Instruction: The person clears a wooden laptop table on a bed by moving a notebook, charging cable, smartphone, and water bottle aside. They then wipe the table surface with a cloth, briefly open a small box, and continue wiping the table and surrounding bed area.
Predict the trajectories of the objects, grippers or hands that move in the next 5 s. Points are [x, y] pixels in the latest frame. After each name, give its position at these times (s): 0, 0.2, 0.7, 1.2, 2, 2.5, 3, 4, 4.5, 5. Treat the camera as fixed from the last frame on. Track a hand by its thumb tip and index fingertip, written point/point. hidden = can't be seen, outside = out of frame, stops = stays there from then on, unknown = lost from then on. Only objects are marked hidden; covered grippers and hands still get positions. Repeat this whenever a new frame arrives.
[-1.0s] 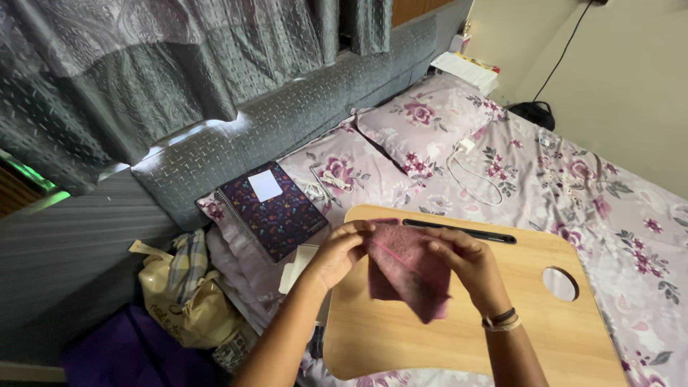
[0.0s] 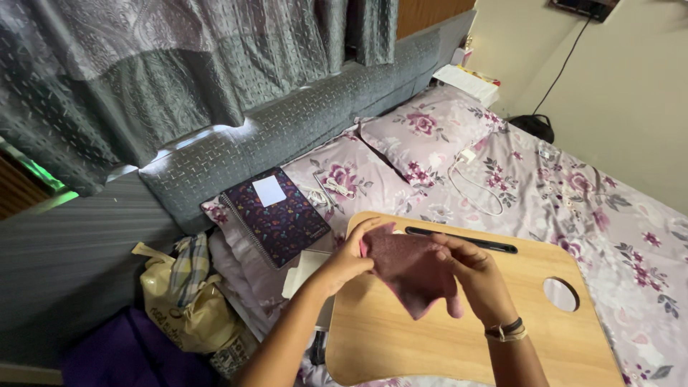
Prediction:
pink cleaning cloth: [412, 269] [405, 270] [405, 292] [411, 273] [379, 304] [385, 285] [383, 262] [417, 240] [469, 252] [402, 253]
left hand: [370, 263]/[379, 221] [370, 258]/[380, 227] [383, 287]/[375, 265] [368, 265]/[376, 251] [351, 265]/[348, 258] [344, 256]/[346, 256] [350, 265]/[339, 253] [362, 270]/[345, 253] [365, 270]/[349, 251] [366, 269]/[351, 250]
right hand: [443, 256]/[437, 241] [446, 261]/[440, 243] [439, 284]/[434, 271] [425, 295]/[423, 273] [345, 333]/[354, 287] [350, 309]/[357, 269] [355, 279]/[355, 247] [388, 240]/[403, 216] [434, 243]/[456, 225] [368, 263]/[384, 232]

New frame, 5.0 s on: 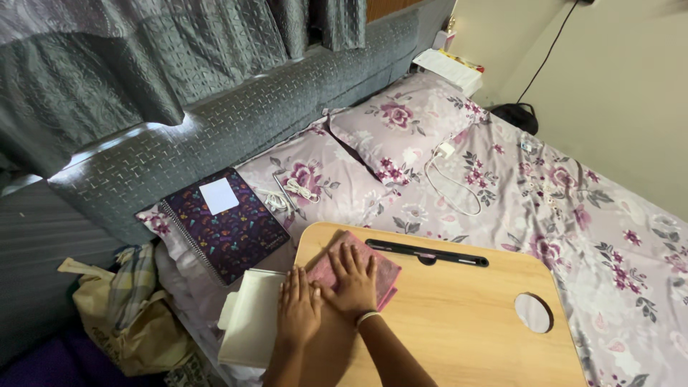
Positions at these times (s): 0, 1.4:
pink cleaning cloth: [356, 272] [400, 303]
left hand: [316, 290]/[300, 268] [341, 306]/[329, 282]
right hand: [318, 284]/[336, 248] [367, 299]/[375, 273]

